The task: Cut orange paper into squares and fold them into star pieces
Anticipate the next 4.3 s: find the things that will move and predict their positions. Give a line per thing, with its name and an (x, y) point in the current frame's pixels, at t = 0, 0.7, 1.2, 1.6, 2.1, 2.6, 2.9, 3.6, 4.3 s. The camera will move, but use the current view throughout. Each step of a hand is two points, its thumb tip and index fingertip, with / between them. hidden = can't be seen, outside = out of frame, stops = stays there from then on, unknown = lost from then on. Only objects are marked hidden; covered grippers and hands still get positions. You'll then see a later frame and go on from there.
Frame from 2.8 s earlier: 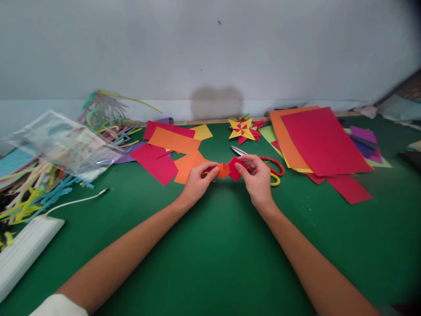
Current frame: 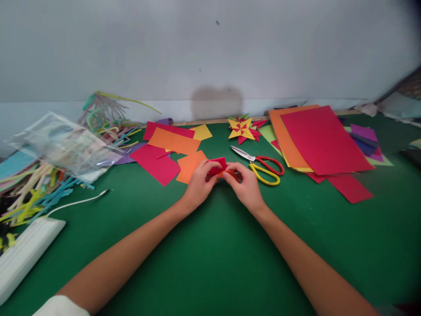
folded red paper star piece: (218, 165) (218, 167) (218, 167) (218, 167) (219, 169) (216, 165) (216, 165) (216, 176) (227, 171)
folded orange paper star piece: (224, 176) (225, 174) (224, 174) (224, 174) (225, 177) (224, 173) (225, 173) (216, 160) (210, 167)
left hand: (221, 175)/(222, 168) (221, 177)/(220, 173) (221, 176)/(220, 173) (221, 176)/(220, 173) (221, 177)/(221, 174) (220, 174)/(219, 171) (221, 174)/(218, 169) (209, 173)/(215, 172) (215, 166)/(211, 161)
right hand: (225, 173)/(225, 174) (227, 170)/(231, 175) (230, 170)/(232, 173) (230, 170)/(233, 174) (225, 172)/(226, 174) (227, 169)/(229, 172) (228, 169)/(230, 172) (231, 166)/(221, 179) (230, 168)/(233, 163)

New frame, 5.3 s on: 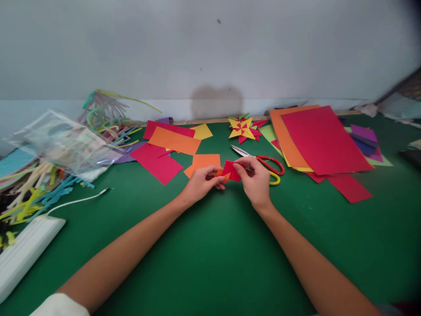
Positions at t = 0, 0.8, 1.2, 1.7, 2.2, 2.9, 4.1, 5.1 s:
folded orange paper star piece: (222, 176) (223, 173) (220, 176) (218, 168) (218, 172) (213, 170) (223, 177) (216, 168)
orange paper square: (207, 162) (208, 162) (208, 162) (207, 160) (211, 162) (213, 162) (214, 165) (216, 179)
stack of orange paper squares: (193, 171) (193, 171) (193, 171) (191, 171) (196, 170) (197, 170) (199, 170) (206, 181)
left hand: (228, 178)/(226, 175) (227, 177)/(226, 177) (229, 177)/(223, 180) (213, 171)/(224, 163) (222, 169)/(219, 171) (223, 171)/(220, 168) (226, 175)/(224, 179) (222, 171)/(220, 171)
right hand: (237, 163)/(236, 164) (237, 162)/(237, 163) (234, 163)/(235, 164) (244, 157)/(232, 159) (230, 167)/(230, 163) (224, 171)/(224, 168) (231, 167)/(228, 160) (225, 171)/(224, 169)

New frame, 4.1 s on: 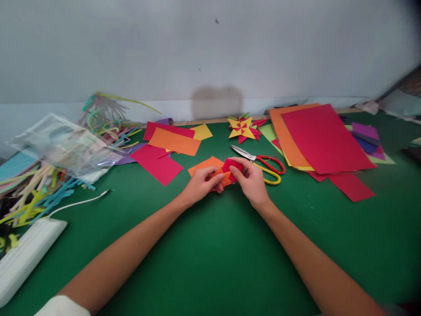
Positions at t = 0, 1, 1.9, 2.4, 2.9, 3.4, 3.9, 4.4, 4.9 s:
folded red paper star piece: (231, 169) (228, 172) (227, 175) (229, 176) (233, 173) (234, 172) (233, 172) (227, 171) (245, 154)
folded orange paper star piece: (223, 177) (216, 169) (217, 173) (219, 175) (221, 169) (222, 167) (221, 168) (214, 166) (232, 152)
orange paper square: (214, 166) (216, 179) (216, 180) (216, 180) (216, 180) (216, 180) (216, 180) (219, 182) (223, 175)
stack of orange paper squares: (199, 170) (206, 182) (206, 185) (206, 185) (206, 185) (206, 185) (206, 185) (208, 188) (204, 174)
left hand: (227, 176)/(224, 180) (222, 171)/(220, 171) (219, 167)/(218, 173) (220, 169)/(218, 173) (213, 163)/(210, 171) (203, 157)/(207, 166) (211, 162)/(209, 170) (220, 169)/(217, 172) (235, 193)/(234, 168)
right hand: (231, 167)/(228, 161) (225, 172)/(225, 169) (224, 171)/(223, 174) (225, 173)/(224, 175) (228, 169)/(228, 172) (231, 167)/(230, 169) (230, 168)/(228, 169) (229, 168)/(227, 170) (252, 157)/(248, 149)

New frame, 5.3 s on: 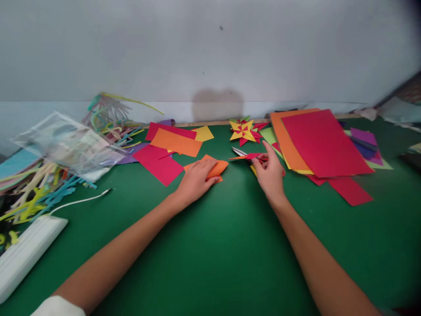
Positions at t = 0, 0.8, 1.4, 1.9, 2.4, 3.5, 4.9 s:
orange paper square: (216, 168) (239, 152) (232, 170) (236, 175) (228, 183) (224, 187) (222, 190)
stack of orange paper squares: (197, 170) (194, 170) (187, 168) stops
left hand: (219, 178)/(220, 163) (215, 176)/(214, 153) (221, 187)/(228, 190) (221, 184)/(225, 187) (224, 182)/(220, 182) (221, 177)/(221, 178) (221, 178)/(221, 179)
right hand: (256, 158)/(263, 142) (246, 160)/(249, 156) (240, 164)/(244, 157) (242, 163)/(242, 164) (230, 175)/(225, 175) (225, 178)/(222, 181) (224, 180)/(222, 184)

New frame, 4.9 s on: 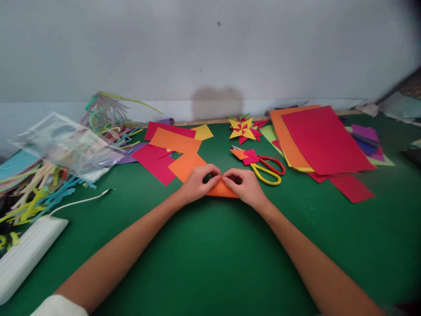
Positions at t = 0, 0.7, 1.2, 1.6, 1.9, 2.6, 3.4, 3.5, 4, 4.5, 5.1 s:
orange paper square: (222, 189) (222, 189) (222, 190) (230, 191) (229, 186) (210, 160) (211, 169) (212, 170) (212, 168) (213, 170) (209, 166)
left hand: (220, 177)/(221, 178) (220, 176)/(220, 179) (219, 177)/(219, 181) (229, 174)/(228, 178) (228, 170)/(228, 175) (207, 134)/(209, 142) (204, 139)/(211, 148) (205, 138)/(210, 148) (205, 139)/(210, 147) (207, 141)/(213, 149) (203, 135)/(207, 144)
right hand: (223, 178)/(222, 183) (223, 178)/(222, 183) (224, 179)/(225, 183) (230, 176)/(229, 180) (231, 171)/(229, 176) (215, 134)/(209, 141) (212, 139)/(211, 148) stops

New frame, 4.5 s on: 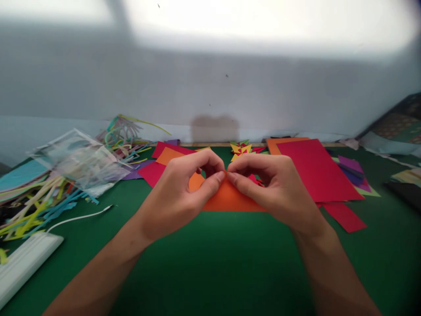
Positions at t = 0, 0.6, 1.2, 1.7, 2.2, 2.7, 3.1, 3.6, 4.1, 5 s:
orange paper square: (227, 197) (223, 193) (223, 191) (224, 192) (224, 194) (216, 163) (228, 164) (228, 167) (226, 166) (219, 164)
left hand: (223, 173)/(226, 179) (220, 168)/(221, 174) (219, 170)/(222, 175) (220, 171)/(223, 175) (220, 174)/(224, 178) (203, 149)/(208, 156) (211, 155)/(215, 160) (211, 158)/(214, 164) (209, 157)/(211, 163) (204, 153)/(208, 159)
right hand: (231, 174)/(226, 181) (228, 173)/(223, 180) (226, 173)/(219, 178) (230, 175)/(224, 180) (228, 177)/(224, 183) (276, 137)/(241, 126) (212, 167)/(209, 161) (216, 164)/(214, 159) (215, 163)/(214, 164) (211, 168)/(215, 169)

